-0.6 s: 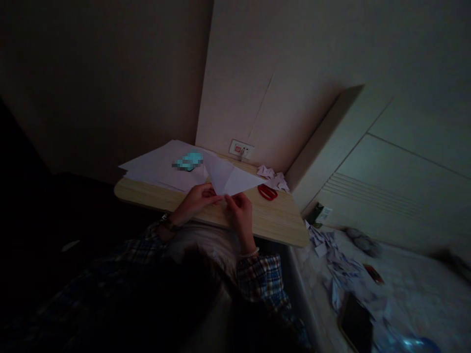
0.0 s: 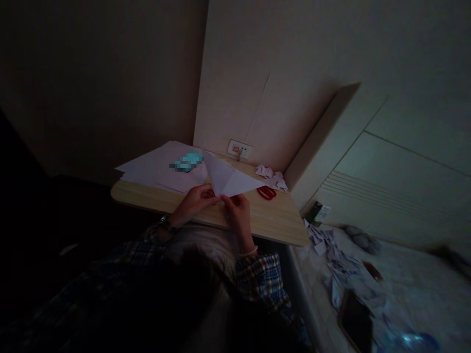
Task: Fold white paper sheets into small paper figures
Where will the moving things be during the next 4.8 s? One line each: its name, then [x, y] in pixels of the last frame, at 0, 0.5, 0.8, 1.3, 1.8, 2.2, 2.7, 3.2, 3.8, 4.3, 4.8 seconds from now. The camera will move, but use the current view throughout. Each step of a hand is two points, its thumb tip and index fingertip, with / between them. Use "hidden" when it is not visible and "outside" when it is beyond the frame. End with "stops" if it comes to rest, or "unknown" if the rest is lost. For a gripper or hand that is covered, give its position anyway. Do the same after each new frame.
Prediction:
folded white paper sheet: [227, 179] [231, 181] [232, 182] [225, 177] [226, 178] [227, 179] [226, 178] [226, 180] [223, 178] [217, 177] [223, 179]
left hand: [226, 199]/[219, 196] [225, 199]/[217, 197] [225, 200]/[214, 199] [225, 196]/[216, 194] [225, 198]/[219, 195] [225, 198]/[218, 196] [225, 195]/[218, 195] [225, 194]/[216, 195] [211, 183]/[202, 191] [192, 171]/[188, 175] [225, 197]/[218, 194]
right hand: [221, 193]/[225, 199] [243, 189]/[244, 200] [260, 188]/[257, 198] [225, 193]/[230, 197] [219, 195]/[222, 200] [219, 195]/[221, 200] [217, 195]/[220, 199] [216, 196]/[220, 200] [214, 199]/[218, 203] [218, 200]/[221, 205] [221, 195]/[224, 198]

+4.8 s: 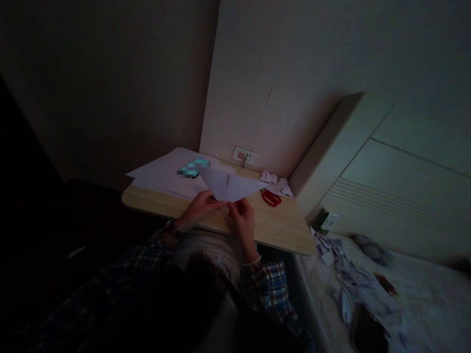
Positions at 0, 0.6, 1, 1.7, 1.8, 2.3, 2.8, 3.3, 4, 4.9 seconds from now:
folded white paper sheet: [228, 186] [231, 185] [216, 178] [226, 200] [225, 200] [227, 198] [231, 203] stops
left hand: [231, 203]/[224, 201] [223, 195]/[217, 195] [204, 179]/[196, 181] [214, 186]/[210, 189] [213, 186]/[210, 190] [215, 186]/[212, 190] [225, 192]/[217, 194] [224, 191]/[216, 193] [221, 191]/[216, 193] [216, 189]/[212, 193]
right hand: [227, 201]/[230, 205] [247, 198]/[249, 200] [230, 203]/[233, 207] [227, 201]/[227, 210] [226, 201]/[227, 211] [231, 199]/[230, 208] [233, 200]/[232, 203] [236, 199]/[233, 201] [242, 198]/[237, 208] [264, 187]/[261, 187]

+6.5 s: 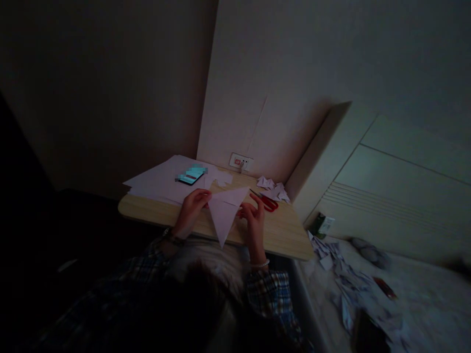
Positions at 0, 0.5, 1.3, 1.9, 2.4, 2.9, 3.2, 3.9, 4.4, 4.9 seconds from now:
folded white paper sheet: [225, 209] [231, 210] [224, 194] [224, 190] [226, 198] [226, 199] [224, 201] [222, 203] [232, 206] [227, 203]
left hand: [214, 195]/[210, 195] [220, 203]/[218, 199] [212, 198]/[206, 196] [211, 196]/[210, 192] [215, 199]/[214, 191] [214, 197]/[212, 196] [207, 194]/[205, 194] [213, 194]/[208, 191] [225, 205]/[212, 203] [227, 207]/[220, 201]
right hand: [244, 204]/[248, 197] [244, 204]/[244, 199] [235, 208]/[236, 206] [234, 208]/[230, 211] [236, 208]/[238, 195] [239, 206]/[246, 194] [236, 207]/[247, 192] [236, 207]/[241, 202] [249, 204]/[253, 204] [238, 204]/[246, 191]

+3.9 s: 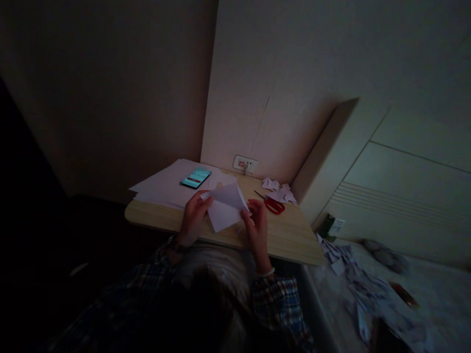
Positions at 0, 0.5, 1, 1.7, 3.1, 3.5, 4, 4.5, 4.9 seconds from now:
folded white paper sheet: [227, 206] [237, 209] [232, 207] [233, 214] [229, 205] [230, 202] [231, 204] [237, 199] [235, 195]
left hand: [217, 198]/[212, 194] [230, 209]/[217, 206] [232, 210]/[225, 204] [227, 206]/[222, 213] [214, 191]/[223, 193] [227, 207]/[226, 196] [230, 210]/[228, 198] [234, 213]/[227, 214] [235, 216]/[228, 210]
right hand: [242, 210]/[246, 205] [255, 207]/[259, 207] [243, 207]/[251, 194] [242, 210]/[241, 204] [229, 225]/[216, 212] [228, 220]/[224, 206] [234, 213]/[241, 201] [245, 207]/[253, 200] [237, 207]/[242, 203]

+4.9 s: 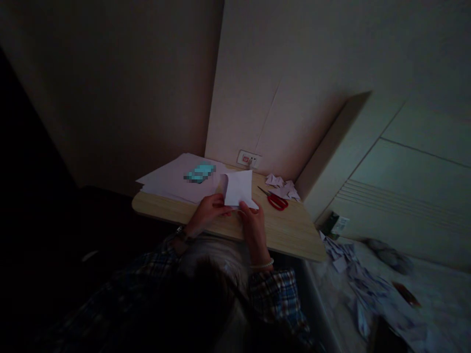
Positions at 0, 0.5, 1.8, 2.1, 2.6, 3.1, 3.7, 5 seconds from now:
folded white paper sheet: [238, 189] [242, 189] [245, 188] [244, 188] [243, 189] [244, 192] [244, 194] [249, 198]
left hand: [238, 210]/[231, 204] [235, 203]/[230, 207] [236, 207]/[233, 206] [237, 207]/[232, 207] [232, 205]/[227, 204] [228, 201]/[226, 202] [227, 201]/[225, 204] [232, 203]/[229, 204]
right hand: [240, 201]/[245, 198] [243, 202]/[257, 194] [241, 204]/[258, 193] [240, 204]/[257, 193] [251, 201]/[266, 193] [247, 200]/[247, 201] [246, 200]/[246, 202] [243, 199]/[244, 203]

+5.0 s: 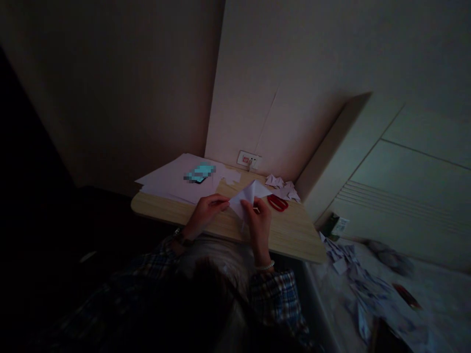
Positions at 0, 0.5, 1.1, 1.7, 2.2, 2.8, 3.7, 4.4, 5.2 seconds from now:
left hand: [232, 204]/[229, 205] [232, 204]/[228, 205] [230, 203]/[228, 205] [226, 202]/[227, 204] [223, 194]/[222, 195] [224, 194]/[221, 197] [225, 196]/[221, 199] [223, 196]/[222, 199] [231, 200]/[227, 204]
right hand: [243, 199]/[243, 204] [247, 197]/[249, 205] [249, 196]/[248, 200] [249, 193]/[253, 189] [253, 188]/[251, 193] [257, 185]/[254, 193] [247, 192]/[253, 202] stops

